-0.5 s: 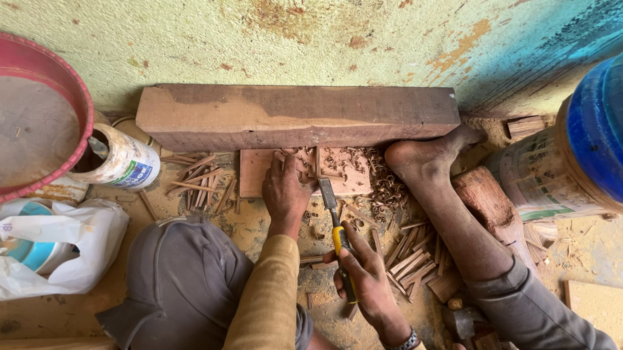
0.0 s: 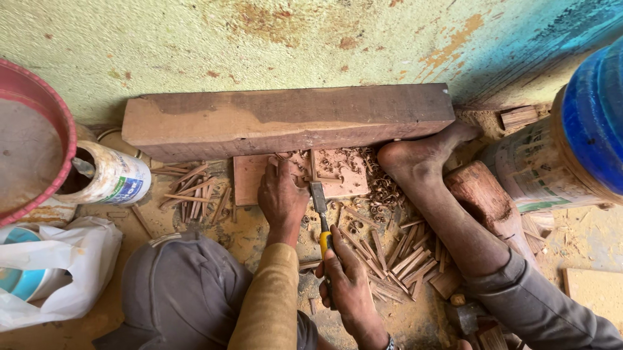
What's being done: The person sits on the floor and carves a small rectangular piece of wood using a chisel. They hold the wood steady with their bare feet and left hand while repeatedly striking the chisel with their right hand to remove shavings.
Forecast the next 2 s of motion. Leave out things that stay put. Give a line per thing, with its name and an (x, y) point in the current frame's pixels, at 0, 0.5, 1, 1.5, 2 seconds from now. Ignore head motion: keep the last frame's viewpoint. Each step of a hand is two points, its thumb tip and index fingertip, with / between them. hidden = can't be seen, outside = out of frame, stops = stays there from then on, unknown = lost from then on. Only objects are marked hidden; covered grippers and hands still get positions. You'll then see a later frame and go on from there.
chisel with yellow and black handle: (325, 236) (323, 228) (319, 218) (324, 224) (319, 205)
right hand: (329, 253)/(336, 231) (327, 239)/(329, 219) (323, 229)/(324, 210) (326, 233)/(330, 213) (318, 214)/(322, 192)

